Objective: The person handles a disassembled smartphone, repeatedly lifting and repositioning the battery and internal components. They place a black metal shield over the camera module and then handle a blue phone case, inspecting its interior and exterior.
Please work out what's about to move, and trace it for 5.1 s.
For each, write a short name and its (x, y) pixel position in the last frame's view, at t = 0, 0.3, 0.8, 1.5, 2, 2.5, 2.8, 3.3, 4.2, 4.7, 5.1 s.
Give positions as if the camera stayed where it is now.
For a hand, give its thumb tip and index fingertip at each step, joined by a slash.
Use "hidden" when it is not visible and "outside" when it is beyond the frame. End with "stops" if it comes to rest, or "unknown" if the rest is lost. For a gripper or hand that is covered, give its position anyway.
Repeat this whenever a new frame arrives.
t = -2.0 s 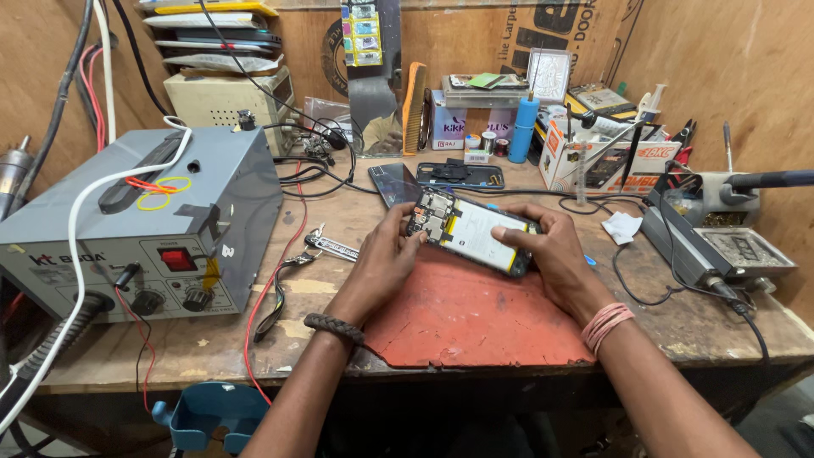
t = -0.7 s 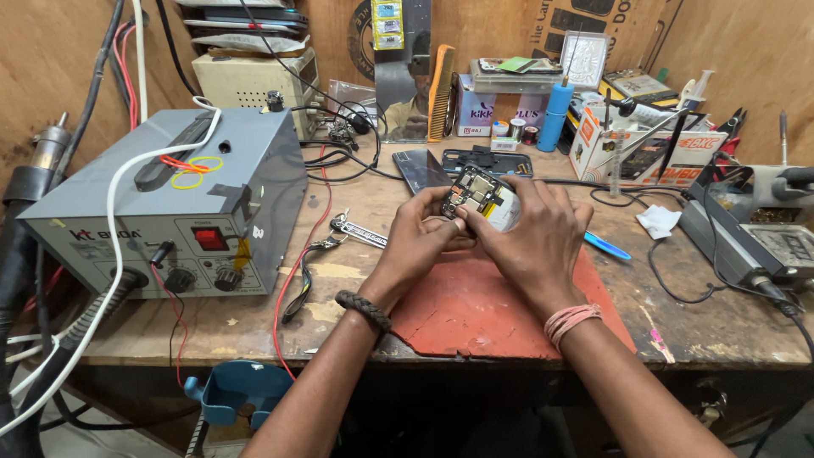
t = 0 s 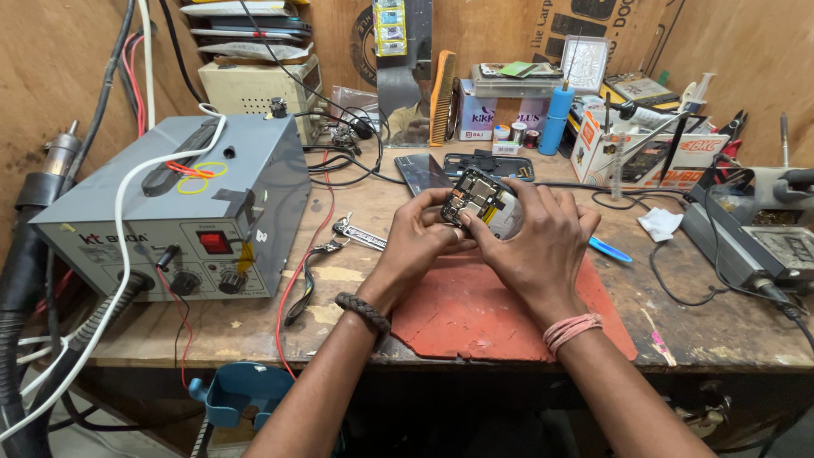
opened smartphone with exposed battery: (490, 207) (488, 208) (486, 213) (484, 215) (484, 214) (485, 214) (495, 224) (494, 209) (496, 210) (509, 214) (509, 216)
left hand: (457, 230)/(459, 195) (458, 223)/(457, 204) (456, 227)/(458, 209) (449, 235)/(463, 208) (451, 233)/(463, 208) (451, 233)/(461, 212) (444, 223)/(451, 209) (444, 218)/(436, 197) (450, 224)/(454, 210) (479, 260)/(485, 215) (470, 233)/(479, 220)
right hand: (465, 219)/(505, 186) (465, 221)/(502, 186) (466, 225)/(495, 186) (463, 230)/(492, 186) (465, 231)/(497, 187) (465, 229)/(498, 189) (532, 200)/(545, 196) (535, 214)/(539, 192) (539, 210)/(543, 181) (556, 213)/(558, 184) (554, 212)/(557, 185)

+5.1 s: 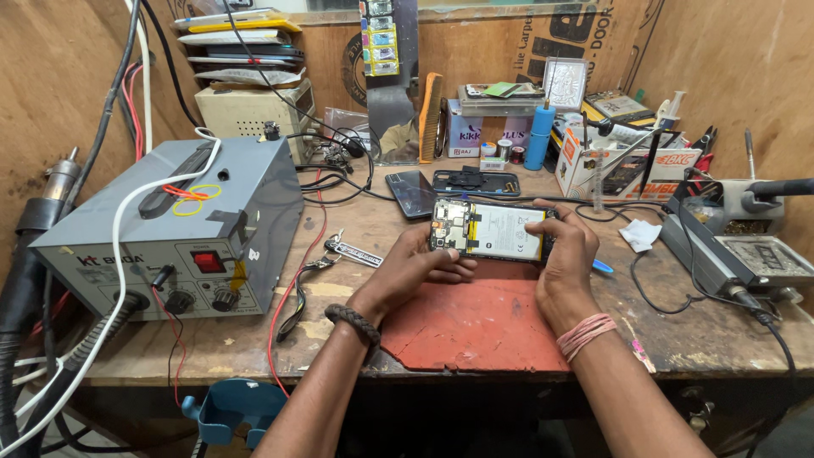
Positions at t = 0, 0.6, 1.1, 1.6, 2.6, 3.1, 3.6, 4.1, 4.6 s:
opened smartphone with exposed battery: (491, 232) (489, 230) (484, 225) (484, 227) (471, 239) (469, 248) (478, 242) stops
left hand: (455, 249)/(463, 236) (437, 228)/(461, 234) (429, 226)/(450, 234) (435, 236)/(446, 236) (449, 236)/(449, 228) (450, 239)/(446, 239) (454, 233)/(456, 233) (454, 235)/(458, 233) (456, 254)/(450, 227)
right hand: (533, 227)/(536, 201) (534, 226)/(535, 202) (523, 222)/(528, 196) (523, 227)/(527, 200) (510, 231)/(507, 213) (507, 240)/(504, 220) (515, 231)/(513, 213) (514, 232)/(513, 212) (504, 234)/(506, 221)

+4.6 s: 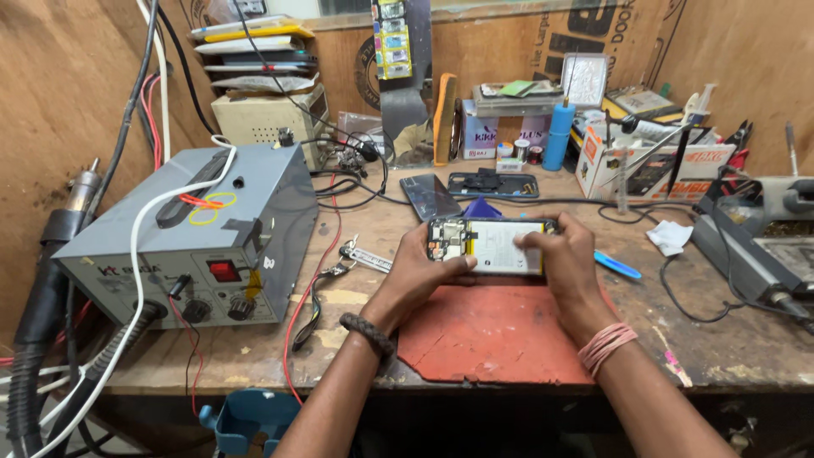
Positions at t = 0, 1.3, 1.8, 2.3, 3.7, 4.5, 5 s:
opened smartphone with exposed battery: (491, 247) (546, 211) (500, 259) (496, 259) (482, 252) (480, 252) (476, 240)
left hand: (472, 260)/(466, 232) (363, 203)/(384, 209) (486, 269)/(462, 228) (472, 246)/(461, 227) (448, 237)/(446, 222) (437, 240)/(442, 223) (429, 232)/(431, 217)
right hand: (522, 239)/(524, 225) (575, 208)/(577, 202) (526, 247)/(522, 242) (518, 250)/(512, 235) (539, 253)/(525, 221) (527, 265)/(523, 212) (539, 266)/(521, 220)

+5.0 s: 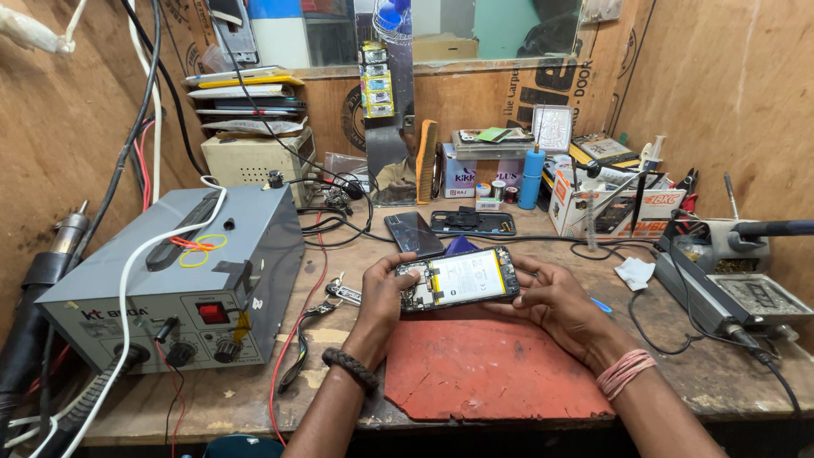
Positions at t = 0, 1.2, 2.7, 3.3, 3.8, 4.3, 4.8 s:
opened smartphone with exposed battery: (459, 279) (466, 284) (466, 297) (475, 286) (471, 288) stops
black camera shield plate: (463, 218) (463, 218) (463, 218) (463, 218) (475, 203) (478, 206) (475, 189)
left hand: (415, 271)/(416, 255) (424, 274)/(426, 256) (440, 215)/(441, 213) (453, 210)/(462, 205) (462, 198)/(464, 194) (459, 199)/(460, 198) (460, 188)/(458, 186)
right hand: (520, 304)/(502, 258) (525, 278)/(504, 271) (465, 324)/(483, 278) (476, 320)/(482, 272) (476, 323)/(480, 275) stops

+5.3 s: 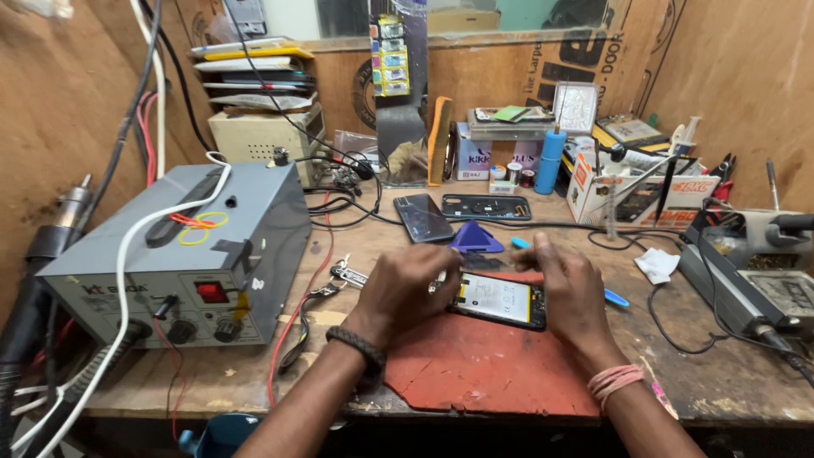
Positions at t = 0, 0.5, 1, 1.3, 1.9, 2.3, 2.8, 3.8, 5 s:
opened smartphone with exposed battery: (490, 298) (490, 298) (490, 298) (490, 298) (490, 298) (467, 298) stops
black camera shield plate: (487, 208) (496, 257) (489, 265) (464, 284) (412, 232) (433, 274) (430, 285) stops
left hand: (457, 270)/(456, 262) (430, 259)/(434, 255) (410, 258)/(415, 250) (449, 301)/(445, 242) (427, 264)/(424, 225) (422, 298)/(431, 236) (422, 311)/(432, 249) (410, 300)/(435, 263) (403, 271)/(418, 261)
right hand: (543, 239)/(522, 260) (510, 269)/(510, 263) (507, 278)/(510, 268) (488, 290)/(483, 281) (482, 290)/(484, 257) (462, 322)/(464, 265) (473, 318)/(469, 258) (487, 314)/(472, 251) (485, 313)/(472, 257)

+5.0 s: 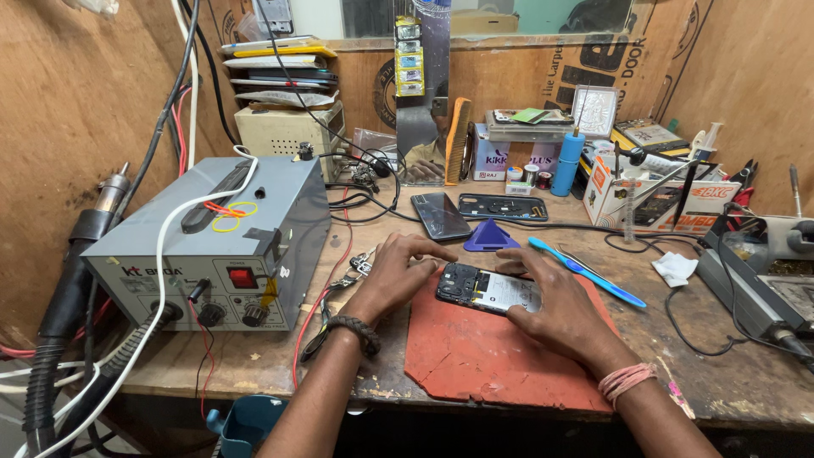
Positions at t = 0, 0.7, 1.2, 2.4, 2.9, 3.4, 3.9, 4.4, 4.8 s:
opened smartphone with exposed battery: (495, 291) (495, 291) (495, 290) (499, 291) (499, 293) (497, 292) (493, 290) (490, 300) (476, 318)
black camera shield plate: (458, 282) (459, 282) (457, 279) (465, 276) (467, 280) (455, 259) (423, 256) (420, 290) hidden
left hand: (435, 267)/(449, 258) (436, 272)/(448, 261) (467, 300)/(465, 262) (475, 285)/(465, 259) (474, 283)/(482, 265) (476, 253)/(475, 248) (412, 230)/(411, 231) (447, 228)/(443, 230) (452, 217)/(460, 185)

